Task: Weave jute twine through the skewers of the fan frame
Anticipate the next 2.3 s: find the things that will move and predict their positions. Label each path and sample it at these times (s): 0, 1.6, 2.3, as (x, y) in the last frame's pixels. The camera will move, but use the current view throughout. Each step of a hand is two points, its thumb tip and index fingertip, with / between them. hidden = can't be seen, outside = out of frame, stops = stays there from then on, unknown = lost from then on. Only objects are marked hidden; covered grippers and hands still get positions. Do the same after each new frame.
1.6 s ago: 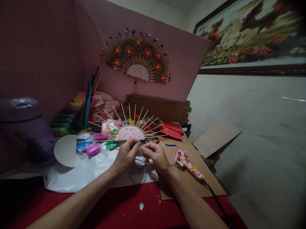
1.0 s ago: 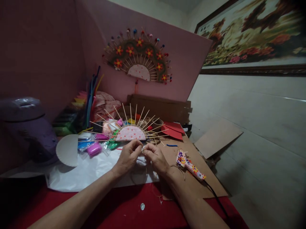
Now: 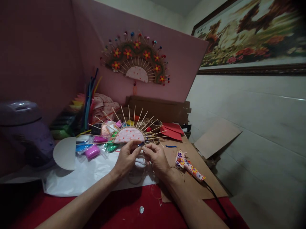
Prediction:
pink dotted fan frame with skewers: (130, 134) (130, 133) (136, 127)
left hand: (142, 147)/(142, 145) (127, 138)/(127, 139) (131, 130)/(132, 128)
right hand: (143, 148)/(144, 151) (148, 144)/(149, 147) (144, 147)/(145, 151)

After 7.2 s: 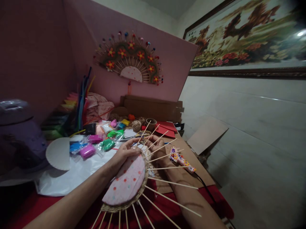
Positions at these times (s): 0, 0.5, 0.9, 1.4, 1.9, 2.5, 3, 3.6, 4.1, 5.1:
pink dotted fan frame with skewers: (131, 182) (131, 180) (129, 176) (129, 175) (129, 175) (131, 183) (132, 188) stops
floral hot glue gun: (181, 160) (181, 160) (181, 160) (181, 157) (180, 155) (203, 133) (158, 141) (155, 141) stops
length of jute twine: hidden hidden (143, 151) (144, 152) (144, 151) (144, 154) (147, 157) stops
left hand: (142, 149)/(143, 139) (141, 149)/(141, 138) (136, 145)/(136, 134) (136, 144)/(135, 133) (135, 144)/(134, 134) (141, 151)/(140, 139) (144, 155)/(144, 142) stops

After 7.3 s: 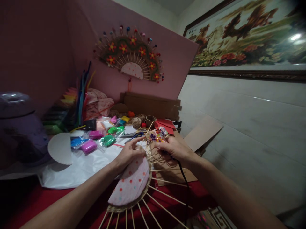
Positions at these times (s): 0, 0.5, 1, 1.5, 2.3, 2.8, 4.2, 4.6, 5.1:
floral hot glue gun: (159, 135) (159, 135) (159, 136) (160, 135) (161, 136) (160, 135) (160, 136) (162, 135) (174, 126)
right hand: (155, 145)/(160, 146) (156, 145)/(161, 147) (156, 145)/(161, 148) (155, 145)/(161, 147) (156, 145)/(162, 147) (156, 145)/(162, 146) (157, 145)/(163, 147) (158, 144)/(161, 146) (173, 133)/(167, 135)

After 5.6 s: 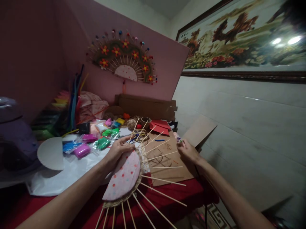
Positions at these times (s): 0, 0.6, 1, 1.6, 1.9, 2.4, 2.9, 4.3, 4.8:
pink dotted fan frame with skewers: (128, 177) (129, 182) stops
floral hot glue gun: (178, 141) (171, 148) stops
left hand: (135, 147)/(134, 136) (137, 148)/(137, 137) (139, 149)/(140, 141) (139, 149)/(139, 141) (140, 150)/(139, 142) (140, 150)/(140, 143) (140, 150)/(140, 142) (140, 149)/(139, 139) (140, 149)/(139, 139)
right hand: (177, 143)/(178, 144) (172, 142)/(170, 137) (145, 139)/(142, 132) (139, 140)/(140, 138) (140, 137)/(142, 139) (140, 138)/(142, 139) (140, 139)/(142, 140) stops

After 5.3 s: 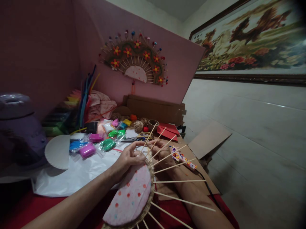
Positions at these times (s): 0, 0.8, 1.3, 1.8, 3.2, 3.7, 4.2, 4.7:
pink dotted fan frame with skewers: (135, 195) (135, 194) (135, 195) (136, 196) (136, 195) (135, 192) (125, 163) (149, 126)
length of jute twine: (147, 153) (147, 153) (147, 155) (147, 155) (147, 154) (146, 155) (141, 157) (136, 162)
left hand: (147, 157)/(147, 144) (147, 157)/(147, 145) (147, 158)/(147, 145) (147, 159)/(147, 145) (148, 157)/(146, 144) (147, 155)/(144, 143) (126, 134)/(122, 128) (136, 118)/(130, 119)
right hand: (149, 144)/(149, 146) (148, 144)/(149, 146) (148, 144)/(149, 146) (149, 145)/(149, 145) (148, 144)/(149, 144) (148, 143)/(147, 143) (144, 148)/(144, 149) (143, 150)/(145, 142)

